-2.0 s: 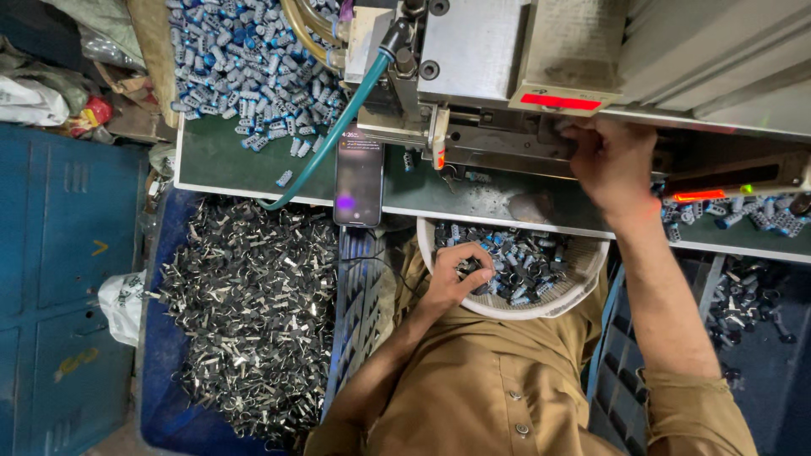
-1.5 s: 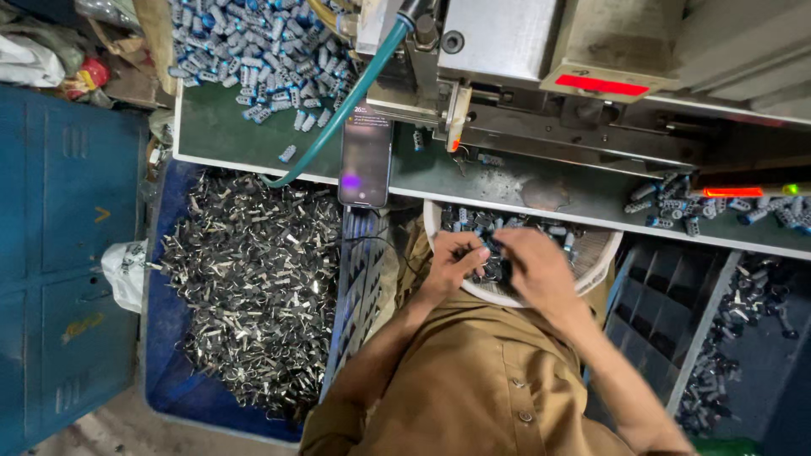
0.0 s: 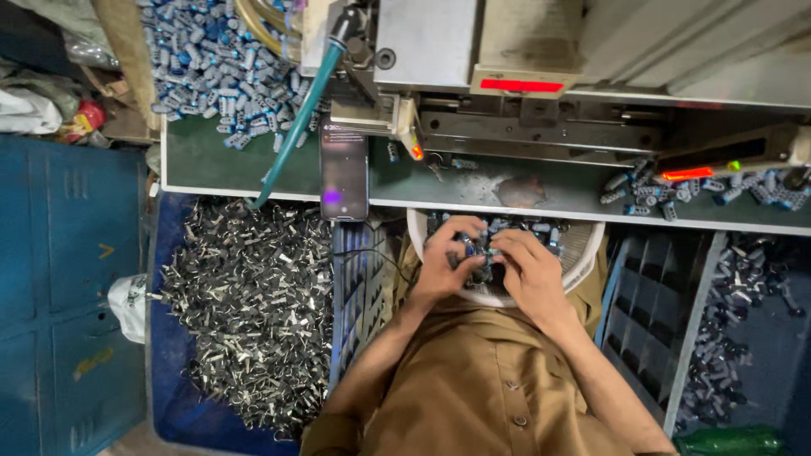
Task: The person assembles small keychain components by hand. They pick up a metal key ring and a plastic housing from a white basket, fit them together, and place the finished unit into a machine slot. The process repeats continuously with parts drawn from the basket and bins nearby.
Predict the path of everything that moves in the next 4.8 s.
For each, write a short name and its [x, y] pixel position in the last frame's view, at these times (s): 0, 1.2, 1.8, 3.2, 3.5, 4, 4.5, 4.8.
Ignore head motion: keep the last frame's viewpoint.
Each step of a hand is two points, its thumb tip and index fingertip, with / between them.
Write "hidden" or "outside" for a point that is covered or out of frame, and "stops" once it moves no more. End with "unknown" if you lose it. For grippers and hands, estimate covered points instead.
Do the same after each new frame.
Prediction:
left hand: [478, 255]/[471, 243] [482, 252]/[476, 255] [475, 245]/[475, 252] [477, 261]/[471, 268] [477, 260]/[472, 265] [478, 256]/[468, 248] [487, 252]/[487, 249] [485, 250]/[483, 248]
right hand: [505, 255]/[497, 242] [572, 95]/[567, 104] [492, 250]/[483, 225] [571, 97]/[561, 100] [558, 102]/[553, 105] [492, 245]/[488, 231] [679, 209]/[691, 207] [763, 197]/[795, 173]

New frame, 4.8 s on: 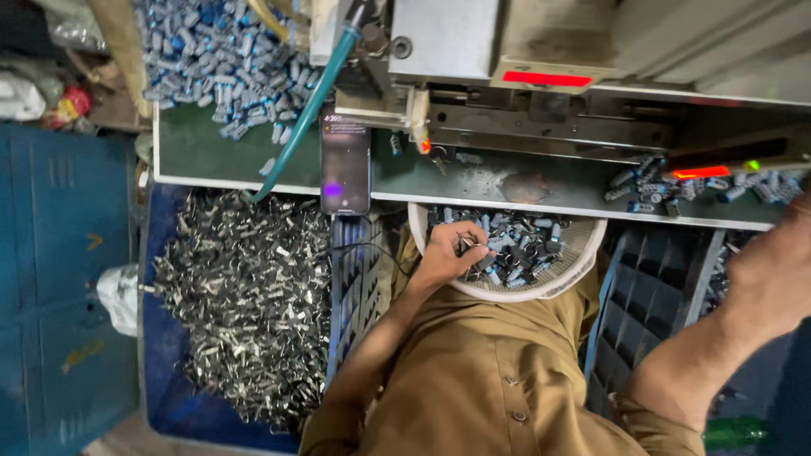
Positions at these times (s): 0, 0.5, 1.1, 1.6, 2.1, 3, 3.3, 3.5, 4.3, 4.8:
bunch of black and metal clips: [465, 243] [465, 245] [461, 241] [462, 238] [459, 236] [464, 249] [462, 246] [466, 244] [455, 259] [447, 262]
grey and blue plastic housing: hidden [498, 245] [549, 225] hidden hidden hidden hidden hidden hidden hidden
grey and blue plastic housing: hidden hidden hidden hidden hidden [499, 249] [496, 247] [499, 247] [577, 165] hidden
left hand: [485, 249]/[483, 247] [486, 250]/[484, 247] [479, 246]/[480, 235] [484, 251]/[483, 235] [481, 245]/[477, 232] [485, 255]/[484, 248] [482, 251]/[482, 244] [485, 249]/[484, 241] [464, 262]/[469, 274] [453, 248]/[463, 258]
right hand: [767, 199]/[799, 174] [547, 255]/[562, 226] [557, 224]/[573, 227] [579, 98]/[575, 94] [511, 231]/[510, 224] [750, 187]/[758, 186] [771, 242]/[777, 225] [542, 259]/[547, 240] [593, 163]/[608, 163] [561, 121]/[554, 120]

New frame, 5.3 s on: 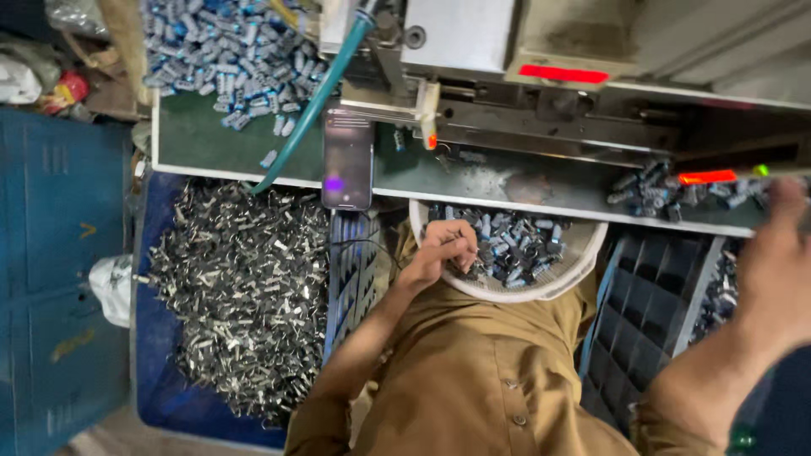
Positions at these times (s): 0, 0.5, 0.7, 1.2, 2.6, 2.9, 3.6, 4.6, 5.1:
bunch of black and metal clips: [456, 257] [459, 253] [468, 251] [477, 243] [468, 230] [471, 236] [469, 232] [461, 236] [440, 265]
grey and blue plastic housing: hidden hidden hidden hidden hidden hidden [512, 245] [600, 213] hidden
left hand: [465, 241]/[471, 249] [468, 243]/[473, 248] [477, 252]/[476, 249] [495, 252]/[497, 236] [486, 238]/[484, 226] [488, 238]/[484, 226] [487, 238]/[484, 228] [476, 250]/[468, 225] [429, 273]/[416, 264]
right hand: [803, 200]/[789, 192] [580, 266]/[574, 246] [499, 265]/[490, 237] [505, 249]/[509, 234] [605, 244]/[620, 227] [794, 226]/outside [516, 263]/[531, 239] [598, 210]/[624, 216] [613, 91]/[608, 89]

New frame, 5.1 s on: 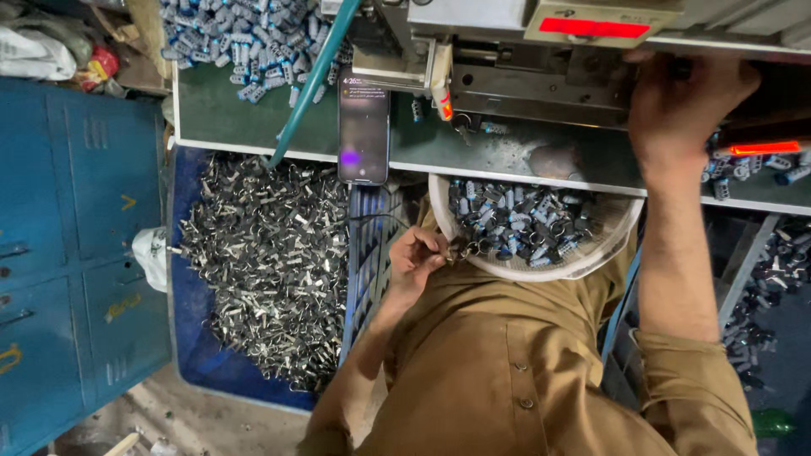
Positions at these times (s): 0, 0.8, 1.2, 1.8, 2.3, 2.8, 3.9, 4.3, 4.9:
bunch of black and metal clips: [457, 248] [490, 237] [486, 228] [489, 229] [484, 230] [484, 233] [478, 250] [473, 257] [472, 239]
left hand: [446, 256]/[433, 248] [495, 232]/[513, 237] [503, 225]/[509, 228] [508, 234]/[512, 227] [505, 233]/[509, 230] [504, 237]/[504, 233] [483, 225]/[486, 247] [483, 226]/[486, 245] [492, 234]/[488, 242]
right hand: [644, 54]/[638, 53] [611, 65]/[603, 64] [521, 231]/[518, 215] [786, 193]/outside outside [521, 230]/[530, 220] [624, 161]/[611, 152] outside [518, 239]/[515, 204]

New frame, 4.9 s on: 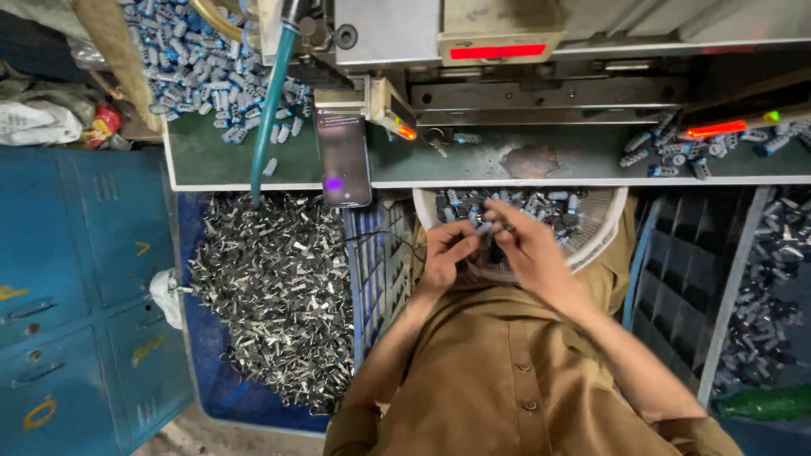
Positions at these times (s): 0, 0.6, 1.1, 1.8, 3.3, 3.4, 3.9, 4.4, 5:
bunch of black and metal clips: hidden hidden hidden hidden [484, 231] [480, 231] [471, 245] [504, 264] [492, 243]
grey and blue plastic housing: [484, 229] [506, 228] [578, 127] hidden hidden hidden hidden hidden hidden
left hand: [478, 238]/[477, 246] [495, 234]/[496, 229] [354, 293]/[349, 292] [493, 224]/[488, 199] [501, 234]/[492, 228] [499, 234]/[491, 228] [492, 243]/[486, 235] [504, 259]/[512, 253] [503, 246]/[505, 241]
right hand: [503, 240]/[495, 207] [508, 237]/[507, 221] [587, 122]/[617, 118] [548, 57]/[558, 53] outside [809, 122]/outside [768, 199]/[757, 202] [523, 242]/[533, 227] [599, 76]/[604, 59]

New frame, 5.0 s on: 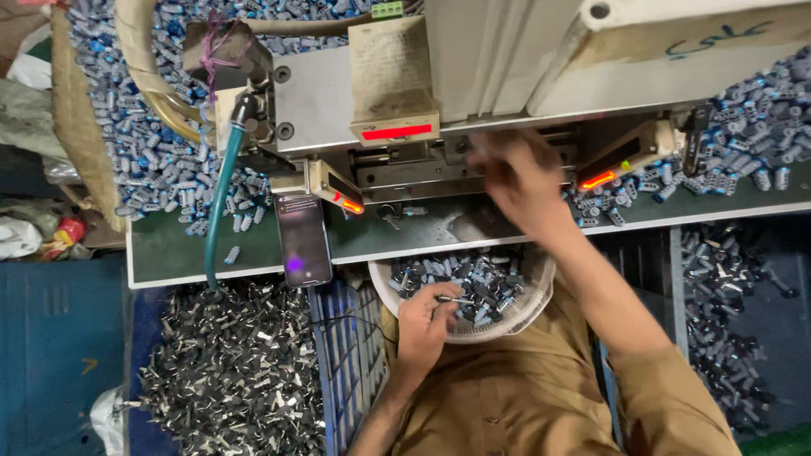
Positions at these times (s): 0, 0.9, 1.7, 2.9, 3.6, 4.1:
bunch of black and metal clips: [445, 301] [409, 317] [429, 313] hidden hidden hidden
left hand: [454, 304]/[455, 299] [423, 309]/[432, 321] [450, 311]/[450, 315] [439, 331]/[433, 307] [439, 320]/[448, 308] [436, 312]/[448, 304]
right hand: [492, 161]/[489, 150] [651, 176]/[729, 139] [462, 295]/[457, 276] [489, 166]/[485, 159] [525, 214]/[518, 193] [682, 174]/[697, 154]

